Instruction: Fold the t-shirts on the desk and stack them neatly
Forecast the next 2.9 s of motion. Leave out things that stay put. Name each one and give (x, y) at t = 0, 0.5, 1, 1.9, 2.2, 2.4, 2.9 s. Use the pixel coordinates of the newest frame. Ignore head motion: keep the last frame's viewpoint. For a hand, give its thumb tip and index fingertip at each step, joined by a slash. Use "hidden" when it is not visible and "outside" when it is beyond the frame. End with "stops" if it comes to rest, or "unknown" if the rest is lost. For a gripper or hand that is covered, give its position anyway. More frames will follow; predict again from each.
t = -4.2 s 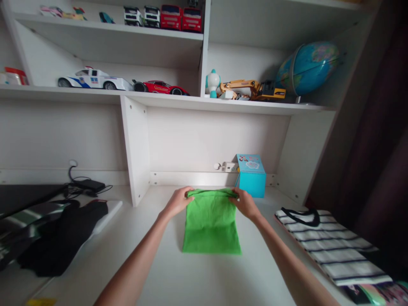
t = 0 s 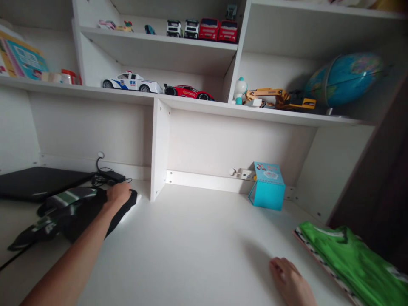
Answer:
black t-shirt with white lettering: (108, 214) (208, 240) (214, 238) (251, 235) (251, 243) (247, 244) (232, 252)
left hand: (137, 189)/(136, 191) (224, 249)/(235, 246) (199, 219)/(204, 211) (209, 175)/(211, 168) (238, 238)/(236, 222) (224, 243)/(220, 225) (204, 223)/(197, 223)
right hand: (271, 265)/(272, 271) (276, 265)/(273, 267) (251, 235)/(246, 219) (302, 212)/(305, 213) (295, 244)/(289, 237) (272, 258)/(267, 242) (276, 273)/(268, 263)

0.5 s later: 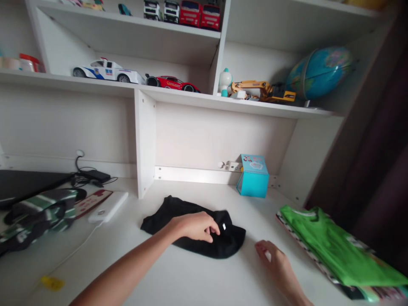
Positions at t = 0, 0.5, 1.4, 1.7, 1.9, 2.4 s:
black t-shirt with white lettering: (194, 231) (202, 229) (235, 223) (236, 230) (233, 231) (218, 240)
left hand: (210, 238)/(221, 234) (188, 212)/(193, 204) (196, 169)/(198, 162) (225, 227)/(224, 212) (212, 233)/(209, 216) (193, 216)/(186, 217)
right hand: (258, 247)/(256, 250) (236, 223)/(232, 208) (281, 198)/(284, 198) (275, 227)/(270, 222) (256, 241)/(252, 228) (258, 255)/(252, 246)

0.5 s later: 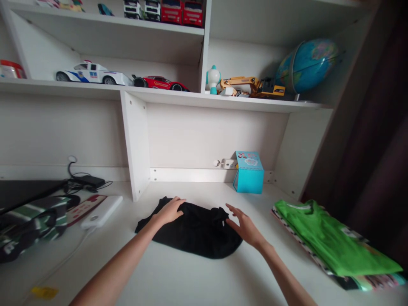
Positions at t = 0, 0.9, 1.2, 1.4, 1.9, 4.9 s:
black t-shirt with white lettering: (194, 229) (226, 217) (230, 226) (227, 227) (213, 235) hidden
left hand: (182, 213)/(187, 205) (188, 170)/(190, 162) (218, 226)/(218, 211) (206, 233)/(204, 216) (187, 217)/(180, 218) unknown
right hand: (230, 221)/(226, 207) (272, 194)/(275, 194) (268, 223)/(264, 218) (250, 238)/(247, 225) (251, 252)/(245, 244) unknown

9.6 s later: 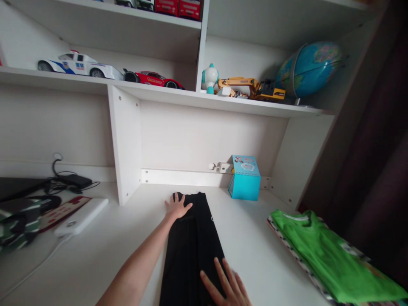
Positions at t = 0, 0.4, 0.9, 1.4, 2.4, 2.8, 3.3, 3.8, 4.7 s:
black t-shirt with white lettering: (191, 247) (191, 247) (191, 247) (200, 286) (200, 237) (209, 230) (205, 249) (212, 263) (284, 261)
left hand: (193, 203)/(185, 195) (197, 217)/(188, 205) outside outside (183, 206)/(185, 202) (175, 222)/(184, 207) (210, 286)/(211, 270) (186, 253)/(188, 233) (257, 246)/(257, 225)
right hand: outside/(200, 275) outside/(203, 277) outside unknown

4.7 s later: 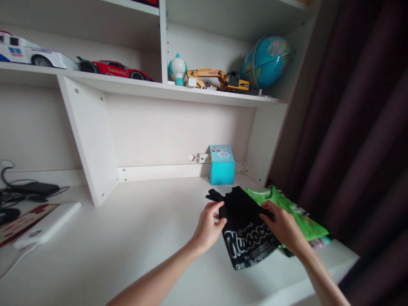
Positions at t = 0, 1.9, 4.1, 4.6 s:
black t-shirt with white lettering: (246, 228) (280, 221) stops
gray and green striped t-shirt: hidden hidden (125, 290) (121, 279)
right hand: (262, 214)/(260, 209) (264, 210)/(263, 204) (168, 297)/outside outside

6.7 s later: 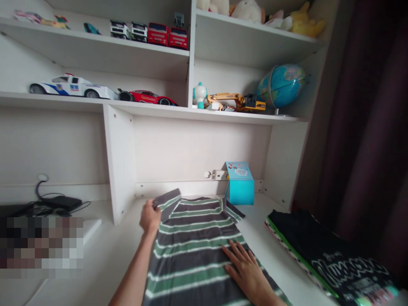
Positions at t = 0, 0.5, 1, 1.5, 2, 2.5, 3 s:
gray and green striped t-shirt: (198, 251) (197, 250) (202, 252) (200, 253) (197, 259) stops
left hand: (158, 209)/(155, 204) (186, 224)/(179, 214) (182, 228)/(175, 217) stops
right hand: (225, 266)/(224, 247) (226, 272)/(223, 250) (238, 217)/(242, 214) (239, 213)/(236, 209) (214, 219)/(217, 212) (214, 219)/(217, 212) unknown

